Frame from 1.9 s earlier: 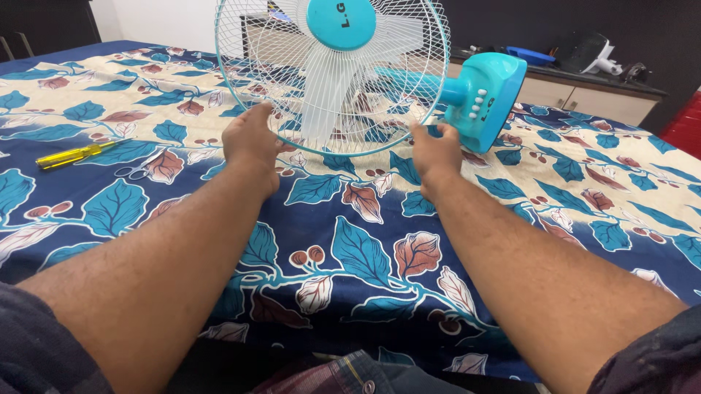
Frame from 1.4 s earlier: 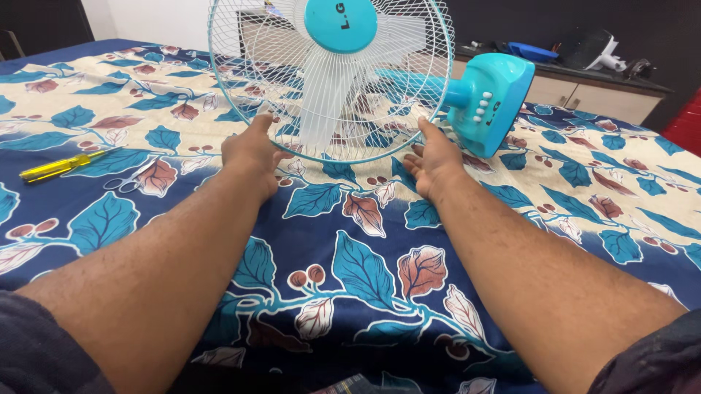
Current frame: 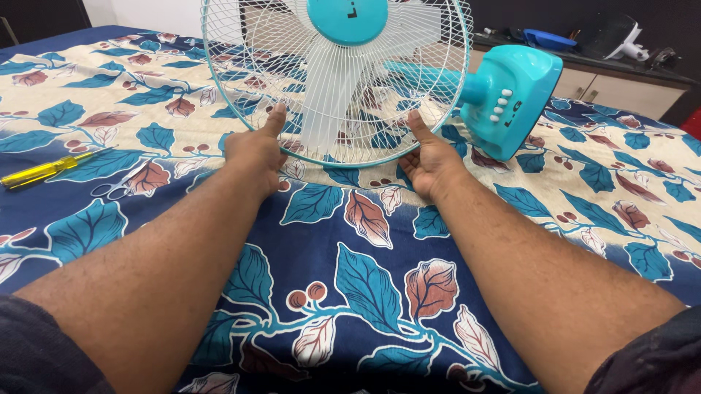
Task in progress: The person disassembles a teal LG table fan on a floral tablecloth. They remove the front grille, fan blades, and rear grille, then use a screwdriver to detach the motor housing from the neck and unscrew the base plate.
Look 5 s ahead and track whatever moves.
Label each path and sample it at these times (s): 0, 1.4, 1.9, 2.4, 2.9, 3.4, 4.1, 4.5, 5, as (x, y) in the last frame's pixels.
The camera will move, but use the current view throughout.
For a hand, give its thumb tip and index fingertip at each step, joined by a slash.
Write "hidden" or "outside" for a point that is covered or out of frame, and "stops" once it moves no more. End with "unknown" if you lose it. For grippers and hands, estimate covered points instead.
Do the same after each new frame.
white wire front grille with teal badge: (345, 26) (353, 27) (349, 30) (345, 25) (344, 24) (338, 24) (330, 15) (324, 3) (393, 19)
left hand: (284, 104)/(271, 136) (282, 94)/(262, 127) (288, 111)/(227, 97) (284, 118)/(221, 103) (287, 149)/(226, 115) (271, 139)/(222, 121) (207, 109)/(222, 118) (148, 112)/(208, 124) (111, 22)/(151, 101)
right hand: (413, 113)/(405, 126) (413, 118)/(418, 124) (421, 105)/(442, 118) (378, 153)/(429, 117) (376, 154)/(436, 117) (459, 97)/(439, 117) (432, 126)/(431, 124) (446, 128)/(434, 97) (545, 85)/(493, 110)

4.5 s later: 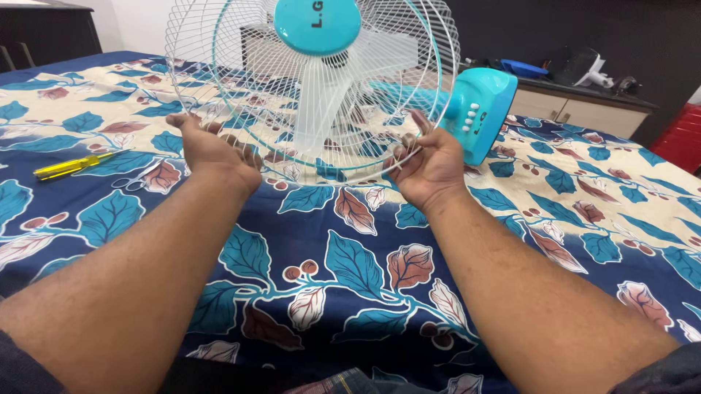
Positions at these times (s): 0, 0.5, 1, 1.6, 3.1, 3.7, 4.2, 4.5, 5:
white wire front grille with teal badge: (317, 31) (372, 43) (407, 130) (378, 155) (184, 94) (28, 114) (29, 109) (72, 105) (123, 114)
left hand: (166, 118)/(216, 130) (150, 43)/(173, 106) (269, 24)/(218, 43) (221, 110)/(195, 117) outside/(40, 129) outside (24, 83)/(47, 87) (140, 100)/(175, 118) (226, 120)/(229, 130)
right hand: (420, 132)/(411, 107) (500, 95)/(464, 119) (664, 95)/(558, 122) (607, 45)/(524, 66) (311, 105)/(292, 108) (190, 139)/(198, 136) (231, 153)/(229, 162) (279, 143)/(276, 150) (407, 136)/(418, 143)

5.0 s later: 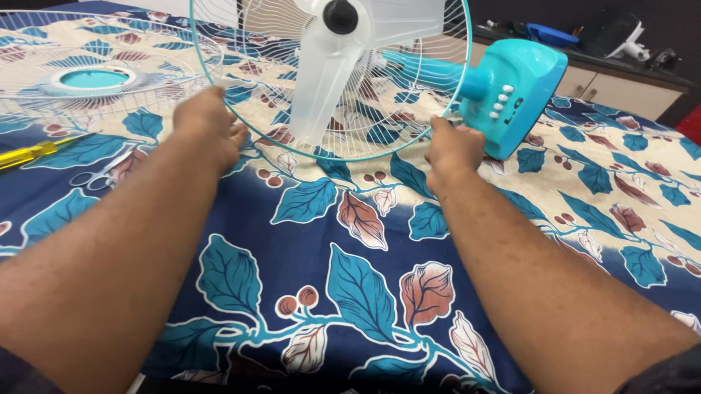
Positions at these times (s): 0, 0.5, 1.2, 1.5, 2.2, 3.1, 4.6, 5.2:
teal table fan body with rear grille: (422, 71) (428, 66) (464, 83) (466, 83) (463, 57) stops
translucent white three-blade propeller: (340, 26) (340, 26) (340, 26) (340, 26) (340, 26) (368, 16) stops
black round blade cap: (341, 16) (341, 16) (341, 16) (341, 16) (341, 16) (374, 14) (370, 22) (370, 22)
left hand: (218, 90)/(223, 102) (275, 129)/(267, 119) (271, 117)/(274, 118) (272, 125)/(270, 127) (296, 100)/(277, 75) (362, 144)/(319, 81) (364, 145)/(318, 85) (380, 164)/(365, 138)
right hand: (432, 116)/(443, 125) (413, 131)/(416, 118) (446, 145)/(452, 134) (440, 152)/(447, 146) (404, 102)/(419, 88) (358, 26)/(383, 18) (357, 30)/(378, 17) (365, 82)/(394, 34)

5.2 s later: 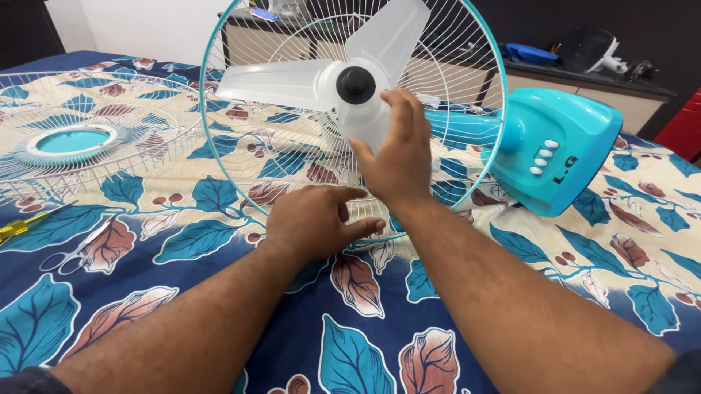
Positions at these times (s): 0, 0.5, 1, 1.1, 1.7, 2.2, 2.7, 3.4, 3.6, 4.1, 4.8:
translucent white three-blade propeller: (353, 92) (361, 92) (372, 95) (372, 93) (376, 93) (372, 84) (370, 90) (359, 89) stops
black round blade cap: (355, 84) (355, 84) (366, 81) (366, 79) (371, 77) (365, 73) (366, 74) (364, 80) stops
left hand: (376, 230)/(358, 198) (346, 123)/(342, 88) (372, 95)/(361, 71) (374, 88)/(352, 67) (379, 79)/(351, 68) (377, 74)/(347, 73) (373, 82)/(344, 74) (309, 139)/(285, 126) (332, 181)/(294, 150) (337, 195)/(312, 162) (334, 195)/(314, 171)
right hand: (356, 142)/(384, 95) (425, 151)/(445, 121) (415, 162)/(452, 113) (414, 162)/(452, 114) (413, 165)/(451, 118) (365, 194)/(406, 166) (440, 151)/(437, 128) (383, 154)/(396, 123) (351, 157)/(393, 98) (346, 146)/(378, 63) (377, 116)/(404, 102)

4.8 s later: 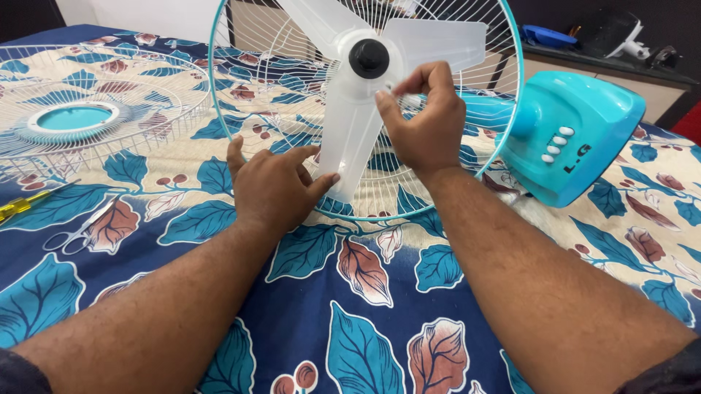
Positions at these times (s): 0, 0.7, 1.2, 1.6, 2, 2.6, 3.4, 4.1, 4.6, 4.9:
black round blade cap: (368, 58) (367, 55) (365, 58) (348, 92) (374, 235) (368, 223) (361, 207) (84, 191) outside outside
left hand: (335, 179)/(315, 154) (333, 176)/(314, 154) (329, 179)/(313, 163) (328, 180)/(313, 165) (330, 178)/(315, 160) (324, 179)/(311, 169) (360, 197)/(369, 190) (63, 176)/(74, 187) outside outside
right hand: (382, 98)/(410, 83) (378, 104)/(408, 48) (377, 93)/(394, 71) (378, 91)/(397, 69) (339, 146)/(361, 111) (331, 219)/(342, 207) (383, 156)/(367, 171) (132, 191)/(135, 183) (70, 204)/(78, 219) (109, 200)/(112, 215)

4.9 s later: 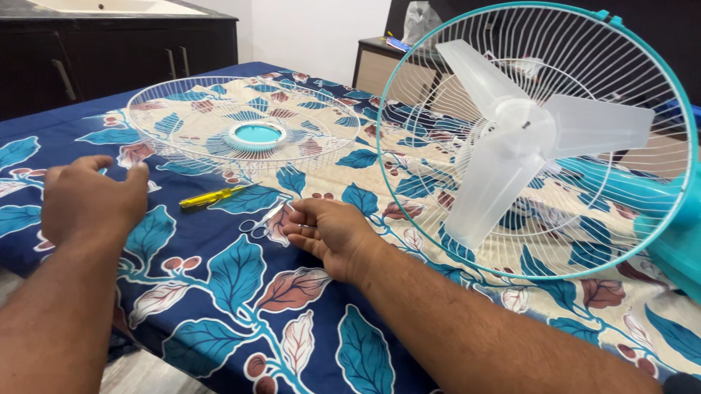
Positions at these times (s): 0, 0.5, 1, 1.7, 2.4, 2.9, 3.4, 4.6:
translucent white three-blade propeller: (522, 128) (522, 128) (522, 128) (519, 123) (527, 118) (552, 103) (473, 110) (280, 134)
left hand: (140, 172)/(102, 166) (334, 158)/(327, 161) (483, 145)/(455, 140) (524, 115)/(500, 136) (523, 116)/(508, 129) (530, 105)/(529, 108) (461, 114)/(462, 114) (293, 147)/(292, 168)
right hand: (299, 200)/(296, 211) (381, 192)/(377, 204) (518, 188)/(515, 196) (543, 132)/(522, 140) (559, 129)/(544, 127) (561, 126)/(521, 119) (502, 166)/(486, 142) (307, 132)/(297, 149)

